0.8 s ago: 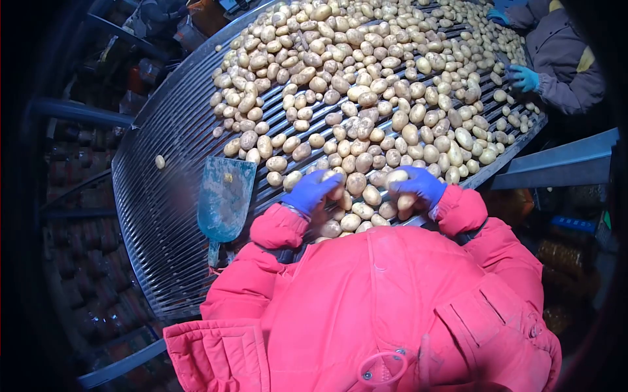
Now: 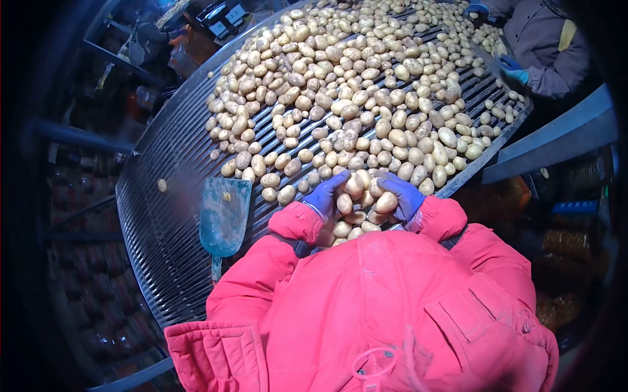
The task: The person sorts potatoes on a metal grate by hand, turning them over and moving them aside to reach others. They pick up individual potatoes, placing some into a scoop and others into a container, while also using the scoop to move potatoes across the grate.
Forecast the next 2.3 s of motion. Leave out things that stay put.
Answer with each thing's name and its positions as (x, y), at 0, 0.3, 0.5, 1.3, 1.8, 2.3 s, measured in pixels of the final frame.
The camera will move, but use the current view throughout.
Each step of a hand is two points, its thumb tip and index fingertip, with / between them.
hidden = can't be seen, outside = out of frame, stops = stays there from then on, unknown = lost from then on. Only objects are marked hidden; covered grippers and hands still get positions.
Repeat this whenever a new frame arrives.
handful of yellow potatoes: (364, 194) (373, 194) (393, 201) (532, 233) hidden hidden
left hand: (345, 173)/(359, 179) (359, 175)/(370, 182) (390, 184)/(394, 186) (546, 214)/(538, 216) (514, 211)/(509, 206) (386, 174)/(384, 167)
right hand: (381, 182)/(370, 178) (388, 187)/(376, 175) (403, 193)/(389, 175) (539, 227)/(528, 215) (506, 215)/(498, 215) (470, 164)/(469, 153)

